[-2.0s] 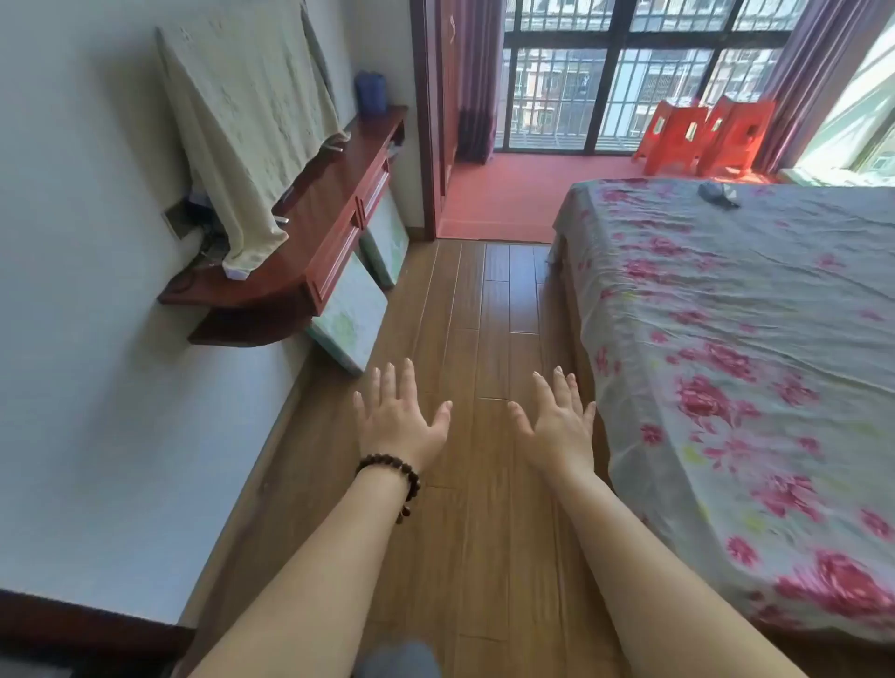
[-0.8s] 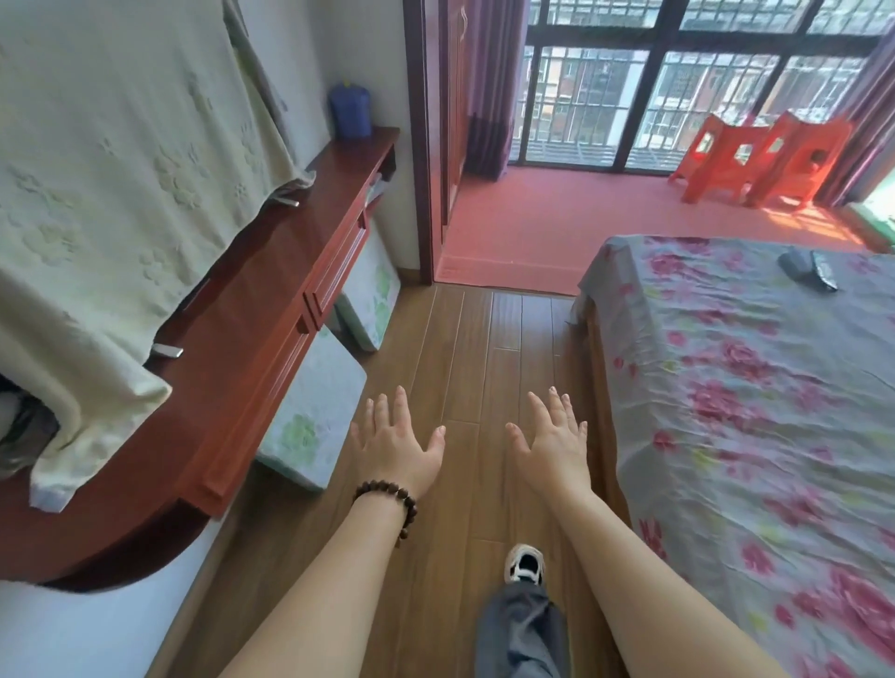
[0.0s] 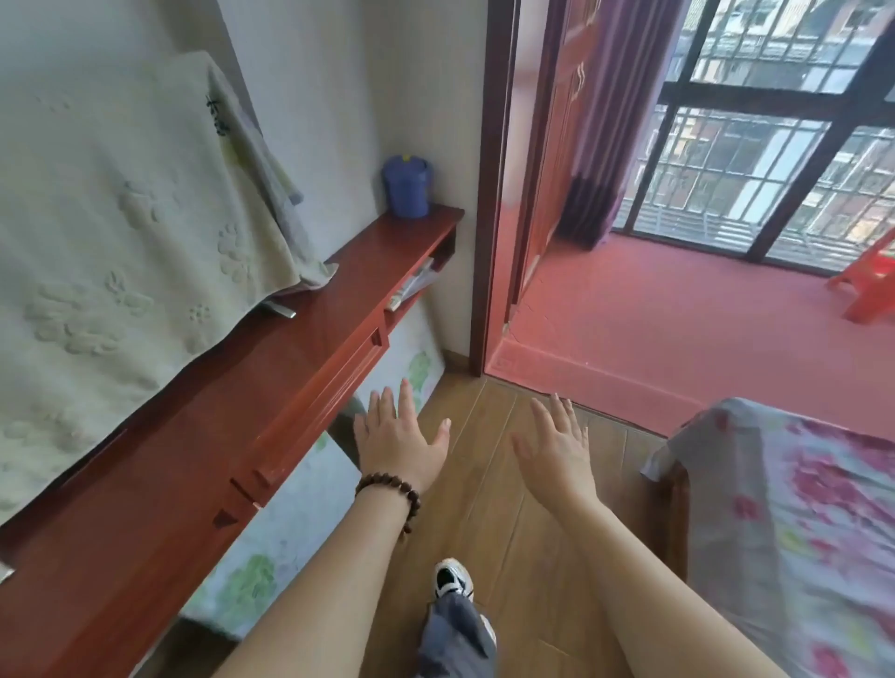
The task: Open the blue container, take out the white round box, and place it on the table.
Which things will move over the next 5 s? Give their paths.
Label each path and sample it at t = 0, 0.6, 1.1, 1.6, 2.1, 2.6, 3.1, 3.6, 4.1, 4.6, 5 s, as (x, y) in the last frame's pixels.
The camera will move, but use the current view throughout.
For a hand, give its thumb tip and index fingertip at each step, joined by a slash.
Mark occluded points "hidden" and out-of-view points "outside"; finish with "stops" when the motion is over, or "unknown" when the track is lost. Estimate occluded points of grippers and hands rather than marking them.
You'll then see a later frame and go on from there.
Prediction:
blue lid with yellow knob: (407, 165) (407, 165) (407, 165) (410, 162) (407, 161) (385, 227) (391, 237) stops
white round box: hidden hidden hidden hidden hidden (413, 190) (413, 190) (413, 190) (417, 190) (404, 166) (369, 186)
left hand: (444, 414)/(402, 374) (420, 236)/(391, 218) (408, 185)/(383, 178) (413, 159)/(396, 151) (404, 154)/(400, 152) (384, 217)/(379, 219) (390, 197)/(377, 196) (415, 177)/(410, 177) (413, 180)/(410, 174) (403, 154)/(396, 147) (366, 168)/(359, 164)
right hand: (516, 430)/(535, 393) (466, 242)/(476, 225) (434, 184)/(440, 169) (415, 173)/(426, 157) (416, 175)/(427, 160) (415, 176)/(426, 160) (415, 177)/(426, 160) (415, 177)/(427, 160) (415, 175)/(426, 159) (416, 173)/(428, 160) (400, 170)/(403, 152)

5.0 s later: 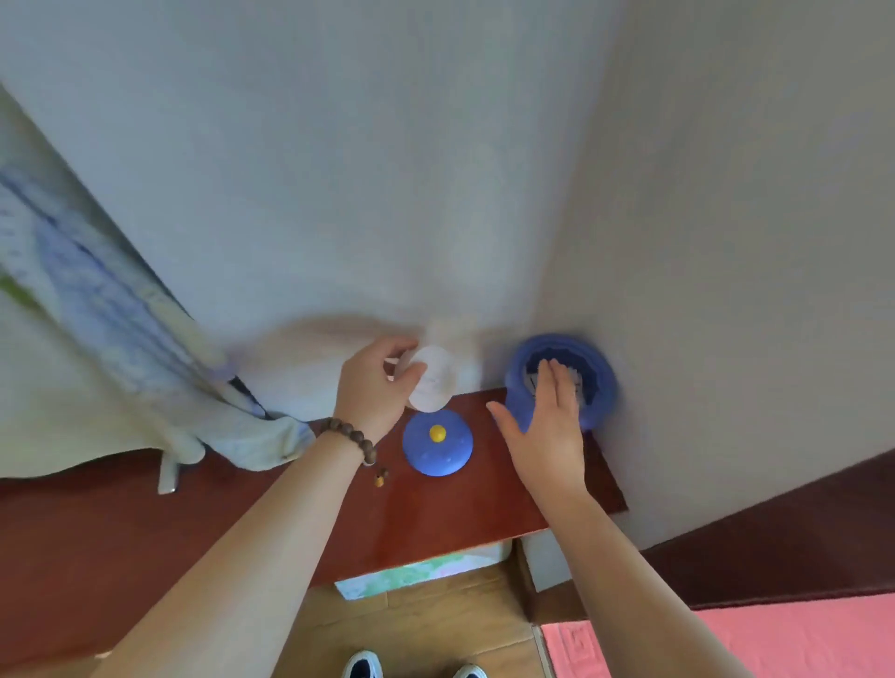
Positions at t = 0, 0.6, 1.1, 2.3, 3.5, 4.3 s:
blue lid with yellow knob: (438, 442) (438, 442) (438, 442) (437, 443) (577, 368) (575, 373)
white round box: (429, 377) (157, 536) (107, 558) (114, 558) stops
left hand: (419, 364)/(418, 345) (120, 527)/(126, 513) (117, 593)/(79, 530) (433, 453)/(424, 424) (568, 357)/(562, 350) (548, 380)/(539, 345)
right hand: (494, 399)/(547, 357) (264, 490)/(303, 435) (152, 547)/(205, 488) (522, 459)/(568, 429) (559, 421)/(613, 391) (550, 418)/(606, 382)

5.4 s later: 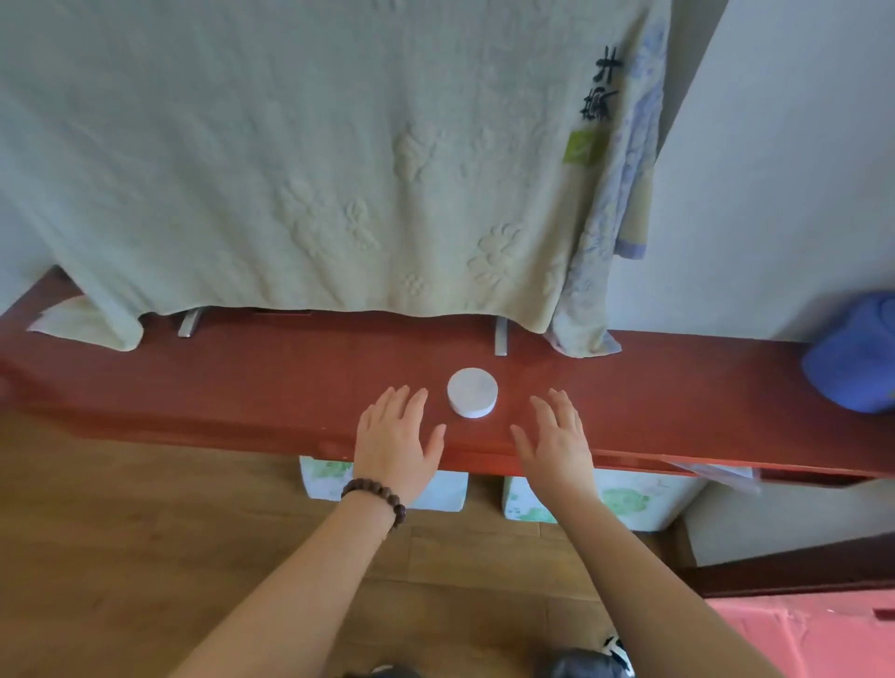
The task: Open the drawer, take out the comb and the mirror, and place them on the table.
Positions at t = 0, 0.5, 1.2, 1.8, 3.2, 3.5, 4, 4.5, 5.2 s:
red-fronted wooden drawer: (461, 463) (461, 463) (444, 464) (444, 491) (423, 528) stops
wooden comb: hidden hidden hidden (469, 447) (469, 447) (473, 511) (474, 504) (455, 495) (445, 486)
yellow hand mirror: hidden hidden hidden (383, 446) (383, 446) (363, 490) (399, 481) (408, 489) (395, 491)
left hand: (437, 425)/(421, 394) (386, 463)/(383, 458) (321, 436)/(369, 458) (320, 514)/(365, 516) (403, 526)/(405, 495) (416, 546)/(414, 494) (430, 521)/(385, 466) (397, 518)/(380, 466) (369, 513)/(371, 506)
right hand: (516, 425)/(535, 399) (493, 469)/(501, 467) (540, 455)/(500, 466) (531, 526)/(499, 528) (471, 527)/(479, 502) (459, 532)/(473, 481) (445, 517)/(487, 469) (459, 525)/(461, 469) (454, 514)/(449, 501)

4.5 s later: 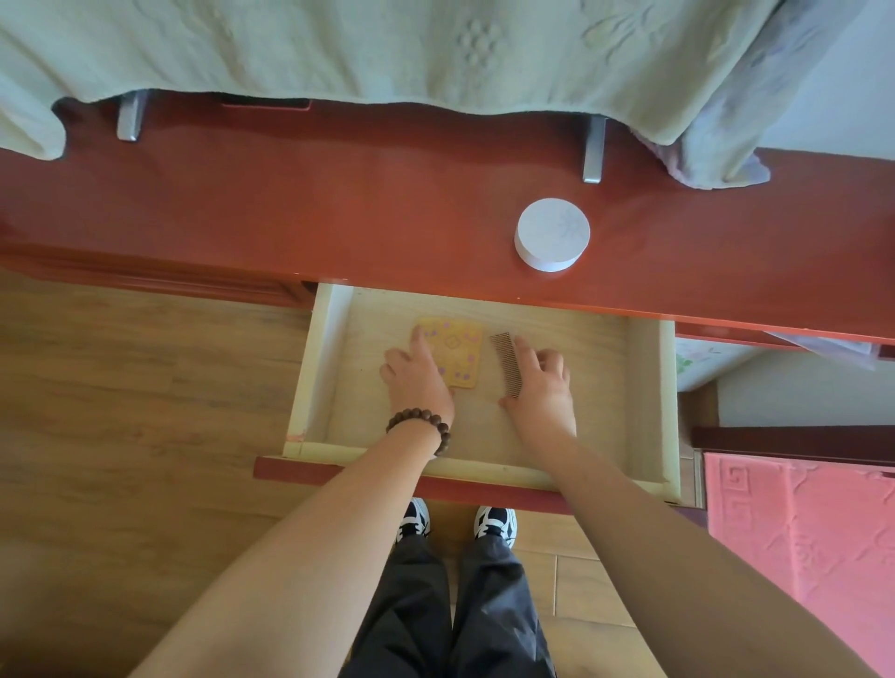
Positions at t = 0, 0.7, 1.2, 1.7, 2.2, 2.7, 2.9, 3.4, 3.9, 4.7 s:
wooden comb: (508, 363) (500, 355) (513, 359) (526, 361) (506, 353) (480, 244) (472, 236) (534, 222) (526, 213) (529, 212)
yellow hand mirror: (450, 355) (439, 359) (453, 353) (481, 347) (466, 363) (384, 230) (404, 203) (441, 195) (449, 191) (449, 191)
left hand: (440, 388)/(418, 329) (409, 385)/(411, 377) (493, 393)/(423, 340) (452, 374)/(430, 362) (447, 396)/(442, 390) (373, 285)/(367, 283) (395, 240)/(383, 242) (447, 236)/(427, 227) (473, 268)/(444, 221) (472, 525)/(425, 408)
right hand: (514, 399)/(519, 336) (515, 390)/(509, 375) (521, 388)/(518, 372) (533, 389)/(531, 375) (516, 384)/(511, 369) (478, 272)/(486, 250) (464, 257)/(475, 243) (532, 240)/(547, 226) (524, 265)/(534, 231) (488, 491)/(549, 411)

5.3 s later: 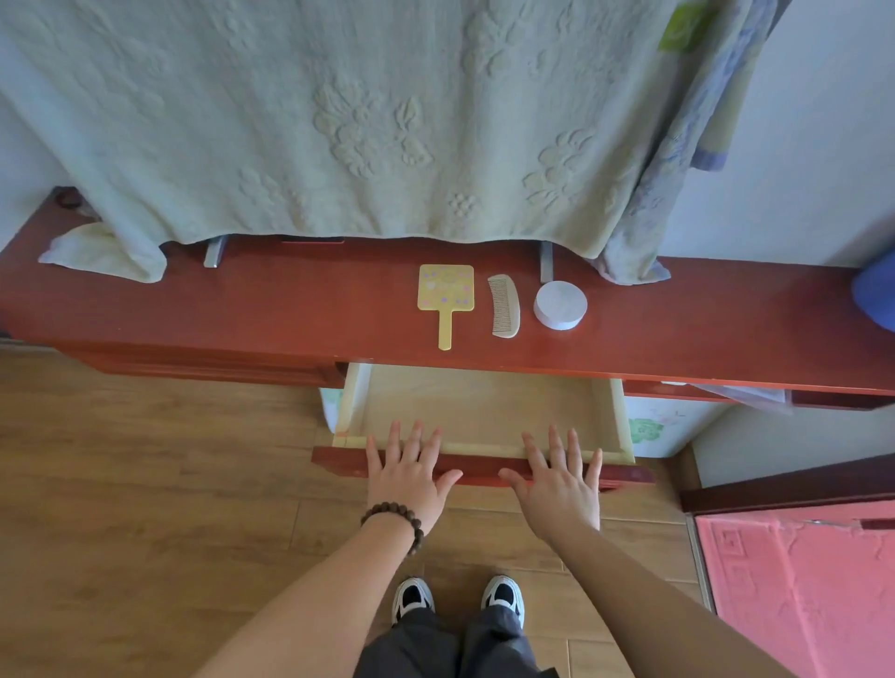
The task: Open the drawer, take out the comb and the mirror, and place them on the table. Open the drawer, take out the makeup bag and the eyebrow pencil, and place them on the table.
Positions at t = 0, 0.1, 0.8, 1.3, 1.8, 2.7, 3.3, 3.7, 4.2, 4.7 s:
red-fronted wooden drawer: (482, 426) (483, 419) (485, 406) (484, 390) (485, 389) stops
left hand: (460, 461)/(438, 422) (460, 442)/(437, 403) (444, 420)/(354, 423) (440, 381)/(359, 384) (431, 378)/(362, 366) (309, 443)/(272, 415) (112, 426)/(104, 397) (100, 391)/(111, 402) (98, 351)/(171, 369) (95, 392)/(155, 401)
right hand: (503, 462)/(527, 426) (503, 443)/(528, 410) (516, 425)/(606, 425) (516, 383)/(604, 397) (529, 371)/(610, 381) (410, 426)/(423, 392) (224, 437)/(250, 408) (225, 388)/(243, 393) (309, 360)/(303, 382) (299, 399)/(290, 410)

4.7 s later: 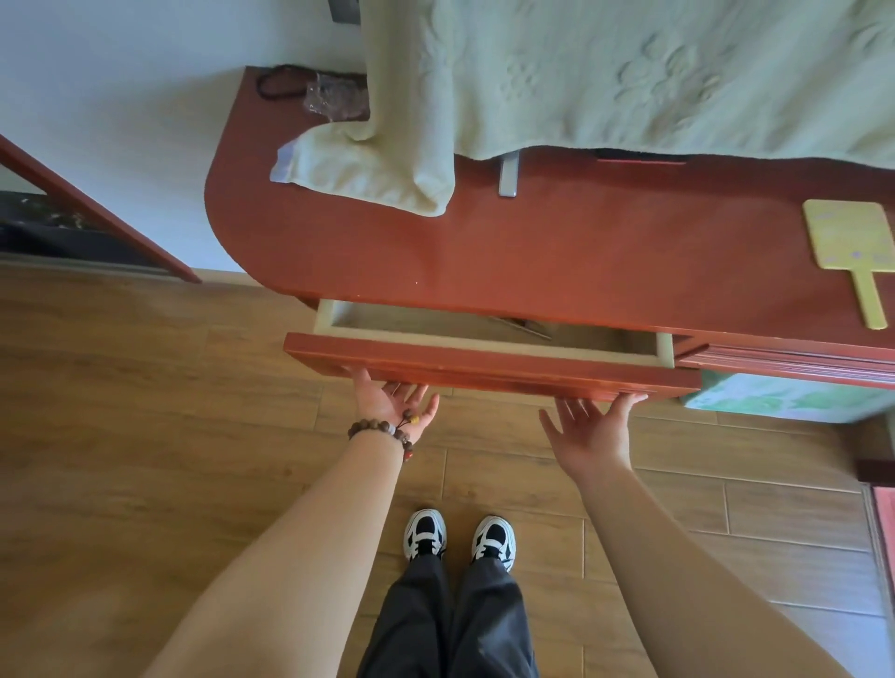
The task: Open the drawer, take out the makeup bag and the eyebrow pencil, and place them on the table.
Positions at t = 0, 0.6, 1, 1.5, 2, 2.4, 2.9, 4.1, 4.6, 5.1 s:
red-fronted wooden drawer: (492, 352) (487, 386) (484, 393) (486, 409) (485, 412) (480, 423) stops
beige makeup bag: hidden (537, 441) (537, 441) (537, 441) (537, 441) (537, 441) (507, 388) (686, 337) (799, 198) (817, 192)
dark brown eyebrow pencil: (524, 326) (524, 326) (524, 326) (524, 326) (524, 326) (524, 326) (472, 454) (485, 368) (570, 247) (581, 246)
left hand: (358, 359)/(411, 368) (347, 442)/(397, 446) (344, 455)/(395, 455) (438, 480)/(439, 460) (464, 479)/(431, 438) (460, 521)/(428, 475) (463, 444)/(461, 419) (477, 388)/(470, 384) (598, 245)/(571, 248) (621, 243)/(579, 246)
right hand: (638, 382)/(576, 385) (647, 468)/(579, 461) (638, 485)/(581, 478) (556, 486)/(563, 469) (516, 489)/(534, 444) (514, 535)/(530, 482) (522, 408)/(546, 369) (646, 389)/(668, 369) (727, 257)/(746, 252) (724, 274)/(755, 247)

